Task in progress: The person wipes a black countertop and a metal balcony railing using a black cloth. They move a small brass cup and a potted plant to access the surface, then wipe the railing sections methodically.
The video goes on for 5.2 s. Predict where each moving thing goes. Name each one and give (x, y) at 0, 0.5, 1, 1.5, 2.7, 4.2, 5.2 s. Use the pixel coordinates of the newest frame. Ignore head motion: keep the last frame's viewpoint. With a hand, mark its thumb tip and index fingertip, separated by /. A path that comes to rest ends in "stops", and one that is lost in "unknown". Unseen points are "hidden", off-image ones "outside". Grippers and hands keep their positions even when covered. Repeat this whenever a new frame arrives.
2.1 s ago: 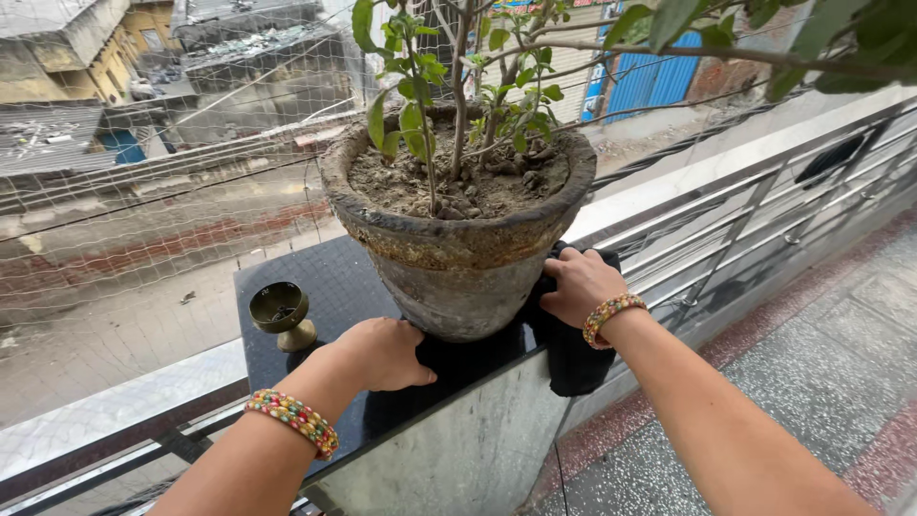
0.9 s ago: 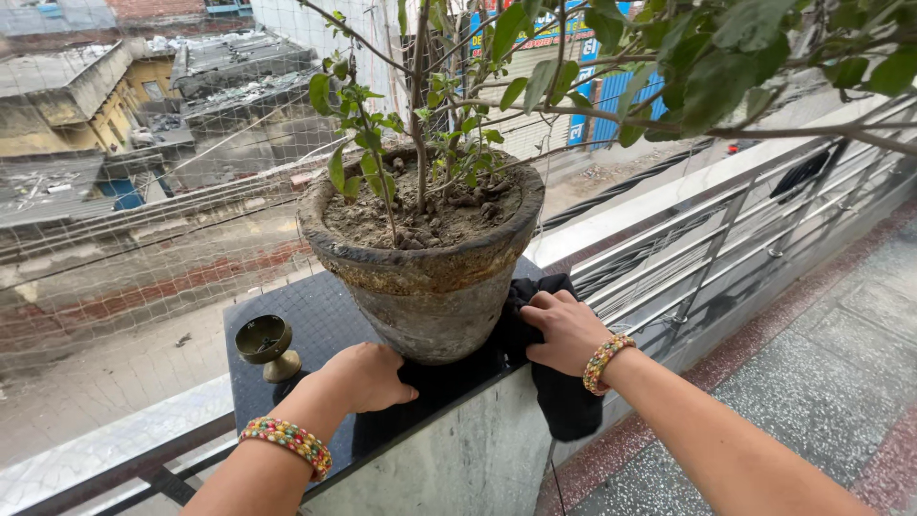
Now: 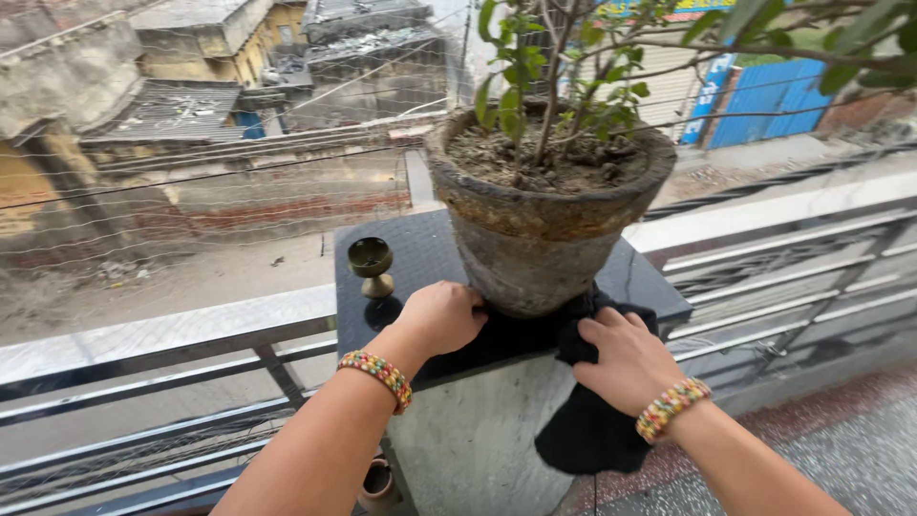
black cloth: (595, 409) (424, 366) (359, 332) (411, 268) (498, 351) (338, 266) (356, 263)
small brass cup: (372, 265) (366, 224) (360, 187) (338, 196) hidden (484, 232) hidden
left hand: (481, 318)/(479, 309) (391, 281)/(380, 231) (382, 204)/(371, 172) (368, 208)/(356, 182) (449, 268)/(434, 211) (255, 310)/(251, 296) (290, 314)/(284, 308)
right hand: (581, 368)/(580, 328) (448, 390)/(429, 347) (336, 332)/(324, 304) (407, 237)/(428, 221) (521, 339)/(524, 344) (371, 300)/(357, 262) (413, 296)/(350, 262)

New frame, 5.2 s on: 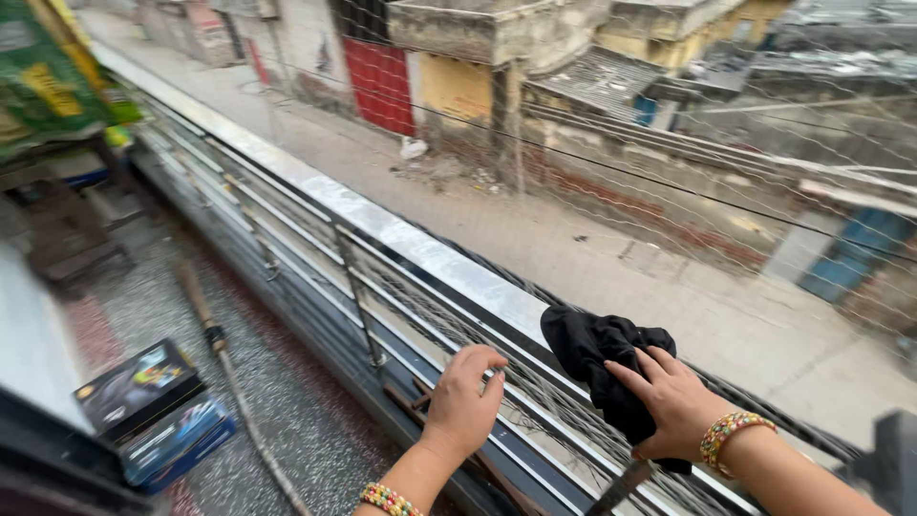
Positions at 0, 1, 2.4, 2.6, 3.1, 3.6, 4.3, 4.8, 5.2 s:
black cloth: (609, 365) (466, 272) (305, 180) (289, 177) (248, 159) (244, 137) (224, 117) (226, 114) (222, 102)
left hand: (498, 374)/(500, 363) (328, 357)/(328, 344) (160, 206)/(160, 201) (146, 186)/(146, 182) (139, 168)/(143, 163) (132, 136)/(134, 131) (101, 125)/(103, 124) (120, 107)/(123, 106) (128, 92)/(129, 91)
right hand: (638, 460)/(604, 358) (472, 326)/(457, 267) (306, 217)/(301, 188) (288, 216)/(283, 182) (248, 192)/(240, 161) (245, 168)/(235, 139) (225, 146)/(218, 121) (224, 139)/(220, 117) (221, 124)/(215, 105)

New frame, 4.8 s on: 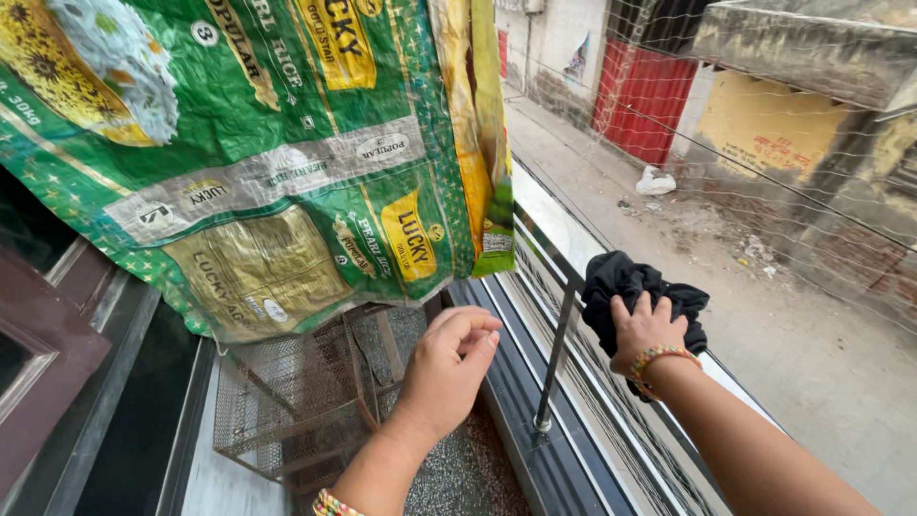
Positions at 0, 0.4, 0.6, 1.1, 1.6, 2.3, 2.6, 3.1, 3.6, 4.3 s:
black cloth: (638, 301) (611, 245) (601, 232) (598, 221) (607, 223) (596, 215) (615, 220) (694, 297) (719, 347) (707, 320)
left hand: (492, 340)/(494, 330) (499, 267)/(499, 259) (507, 254)/(504, 244) (551, 222)/(553, 209) (539, 232)/(545, 217) (519, 251)/(537, 224) (531, 245)/(553, 214) (549, 237)/(569, 207) (583, 296)/(581, 287) (693, 408)/(692, 361)
right hand: (621, 361)/(615, 297) (597, 295)/(591, 245) (587, 281)/(582, 232) (578, 273)/(579, 225) (560, 259)/(569, 218) (554, 241)/(557, 213) (580, 258)/(584, 218) (682, 353)/(690, 297) (692, 402)/(704, 348) (684, 360)/(695, 315)

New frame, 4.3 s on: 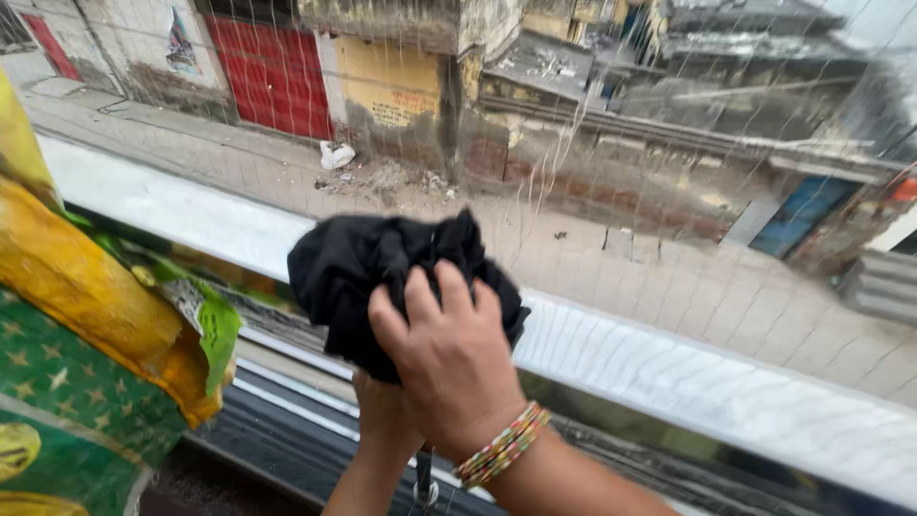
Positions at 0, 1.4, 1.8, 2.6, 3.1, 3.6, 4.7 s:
black cloth: (394, 284) hidden (735, 53) (458, 237) (409, 217) (434, 296) (388, 181)
left hand: (452, 372)/(422, 325) (417, 75)/(401, 93) (413, 41)/(382, 51) (398, 18)/(390, 47) (298, 292)/(316, 264) (311, 329)/(323, 312) (339, 314)/(355, 299)

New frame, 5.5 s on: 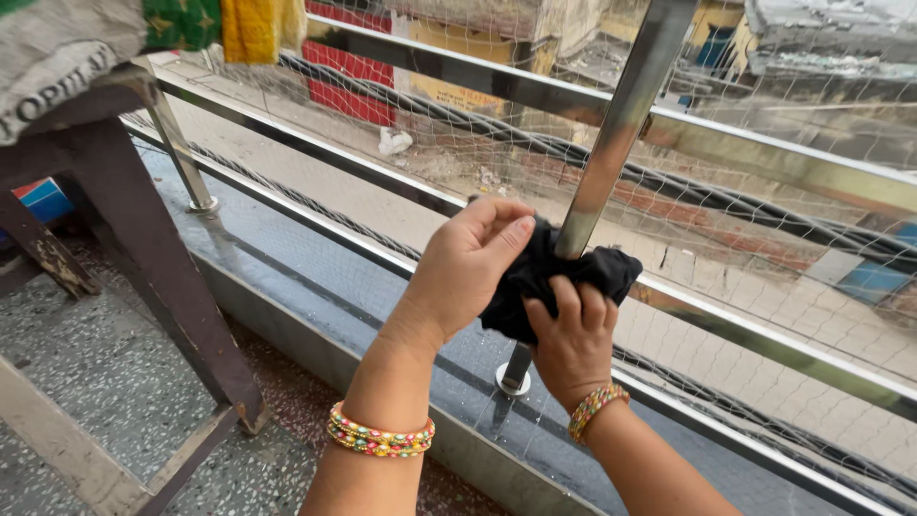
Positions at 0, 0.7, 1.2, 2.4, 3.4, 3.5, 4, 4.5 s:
black cloth: (552, 280) (559, 269) (505, 385) (581, 354) (621, 386) (622, 387) outside outside
left hand: (525, 224)/(531, 216) (522, 224)/(531, 220) (511, 237)/(517, 236) (562, 270)/(541, 252) (545, 286)/(521, 226) (537, 289)/(515, 230) (542, 288)/(522, 234) (556, 292)/(520, 236)
right hand: (539, 321)/(526, 304) (564, 334)/(558, 298) (522, 427)/(505, 393) (584, 388)/(602, 344) (570, 381)/(562, 333) (584, 383)/(575, 337) outside/(824, 464) outside

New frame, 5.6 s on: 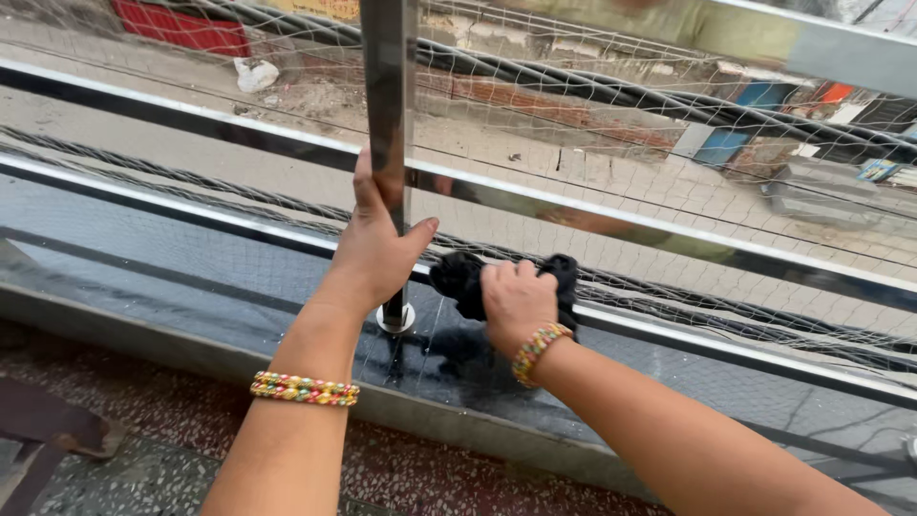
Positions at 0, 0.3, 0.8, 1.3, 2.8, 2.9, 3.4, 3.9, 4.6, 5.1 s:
black cloth: (502, 287) (481, 286) (534, 299) (610, 315) (600, 220) (647, 227) outside outside (579, 228) (520, 192)
left hand: (430, 227)/(362, 148) (418, 226)/(358, 149) (414, 233)/(358, 155) (416, 227)/(372, 157) (473, 220)/(464, 165) (488, 240)/(488, 174) (492, 250)/(490, 187) (501, 248)/(496, 187) (495, 204)/(497, 175) (476, 185)/(463, 144)
right hand: (500, 308)/(495, 284) (438, 290)/(432, 264) (547, 325)/(537, 294) (616, 349)/(619, 294) (581, 223)/(566, 198) (622, 235)/(609, 208) (914, 335)/outside outside (539, 236)/(536, 188) (505, 217)/(512, 177)

